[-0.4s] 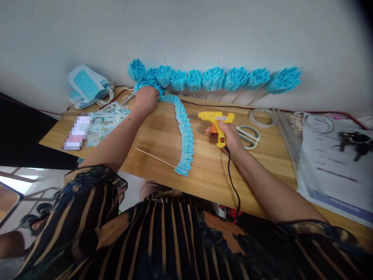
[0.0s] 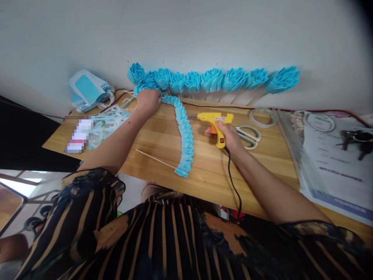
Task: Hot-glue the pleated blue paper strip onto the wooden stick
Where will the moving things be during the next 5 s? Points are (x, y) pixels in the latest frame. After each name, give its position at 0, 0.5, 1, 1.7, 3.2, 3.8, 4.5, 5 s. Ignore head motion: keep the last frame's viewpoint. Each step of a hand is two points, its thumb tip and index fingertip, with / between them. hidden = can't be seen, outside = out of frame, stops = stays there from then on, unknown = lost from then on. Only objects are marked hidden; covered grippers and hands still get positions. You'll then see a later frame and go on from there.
pleated blue paper strip: (186, 132) (186, 130) (187, 131) (187, 131) (186, 127) (186, 125) stops
thin wooden stick: (157, 159) (157, 159) (157, 159) (167, 161) (167, 160) (169, 158) stops
left hand: (159, 97)/(160, 99) (165, 88)/(164, 92) (162, 119)/(163, 117) (162, 157)/(161, 159) (162, 157)/(162, 159) (162, 156)/(164, 157) (163, 154)/(165, 155) (164, 155)/(166, 154)
right hand: (218, 119)/(209, 130) (219, 117)/(210, 130) (219, 116)/(211, 128) (219, 114)/(210, 127) (220, 120)/(212, 126) (219, 121)/(212, 127) (220, 121)/(212, 129) (215, 126)/(209, 131)

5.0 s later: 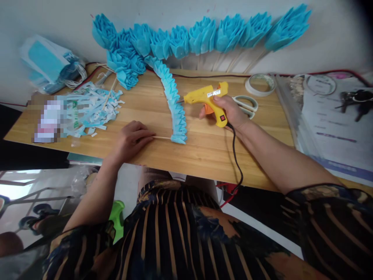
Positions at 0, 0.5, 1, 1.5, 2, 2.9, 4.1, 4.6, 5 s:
yellow hot glue gun: (209, 96) (208, 108) (207, 109) (205, 102) (212, 113) (205, 119) (207, 114) stops
right hand: (207, 94)/(201, 102) (207, 109)/(207, 118) (207, 110)/(203, 121) (201, 104)/(200, 111) (210, 116)/(208, 127) (204, 122)/(204, 132) (207, 115)/(203, 127) stops

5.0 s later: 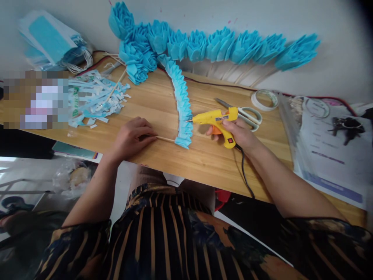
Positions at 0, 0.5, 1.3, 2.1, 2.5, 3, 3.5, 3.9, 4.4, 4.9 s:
yellow hot glue gun: (218, 119) (217, 119) (221, 117) (223, 117) (224, 117) (223, 118) (220, 123) (215, 125) (215, 124) (212, 123)
pleated blue paper strip: (182, 97) (183, 98) (185, 98) (180, 106) (179, 106) (178, 109) (177, 108) stops
left hand: (157, 136)/(156, 137) (157, 135)/(155, 137) (156, 133)/(156, 134) (153, 133)/(155, 135) (153, 132)/(154, 133) (148, 136)/(149, 138) stops
right hand: (218, 120)/(210, 133) (216, 121)/(209, 134) (220, 113)/(211, 127) (220, 112)/(215, 126) (223, 113)/(216, 129) (222, 115)/(215, 131) (222, 125)/(210, 135) (215, 128)/(208, 139) (215, 126)/(206, 138) (210, 125)/(203, 135)

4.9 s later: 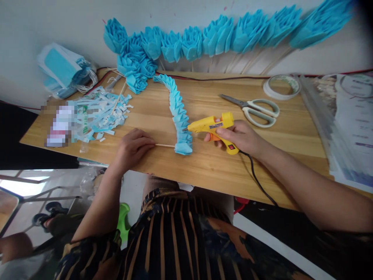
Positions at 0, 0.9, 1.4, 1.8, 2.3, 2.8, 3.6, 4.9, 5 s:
yellow hot glue gun: (216, 125) (227, 115) (225, 120) (222, 123) (219, 125) (215, 130) (213, 132) (224, 121) (224, 119)
right hand: (213, 128)/(207, 138) (227, 113)/(219, 130) (225, 120)/(216, 137) (221, 125)/(214, 141) (217, 130)/(211, 140) (212, 136)/(208, 146) (211, 139)/(206, 146) (225, 120)/(217, 137) (225, 119)/(216, 137)

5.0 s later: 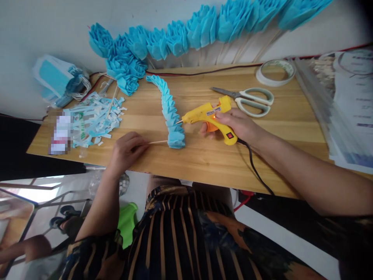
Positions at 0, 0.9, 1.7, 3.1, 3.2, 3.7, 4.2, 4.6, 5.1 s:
yellow hot glue gun: (211, 114) (195, 108) (195, 111) (201, 105) stops
pleated blue paper strip: (170, 109) (169, 119) (170, 122) (169, 115) (169, 116) (169, 115) stops
right hand: (211, 113)/(207, 132) (197, 97)/(187, 112) (198, 100)/(187, 116) (205, 96)/(197, 109) (205, 98)/(195, 109) (206, 95)/(198, 111) (206, 96)/(198, 108) (205, 94)/(199, 109) (206, 94)/(200, 113)

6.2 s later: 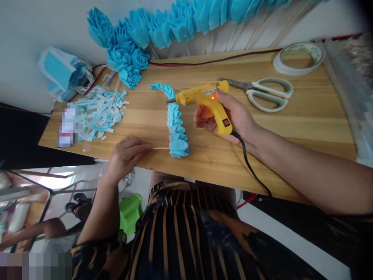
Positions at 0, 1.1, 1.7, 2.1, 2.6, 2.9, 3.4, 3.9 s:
yellow hot glue gun: (206, 96) (208, 108) (203, 114) (204, 111) (206, 104) (212, 99) (208, 102) (204, 109)
right hand: (215, 82)/(200, 104) (210, 106)/(208, 123) (201, 116)/(201, 128) (203, 113)/(203, 125) (204, 110)/(205, 122) (209, 102)/(205, 113) (202, 107)/(206, 120) (200, 114)/(203, 125)

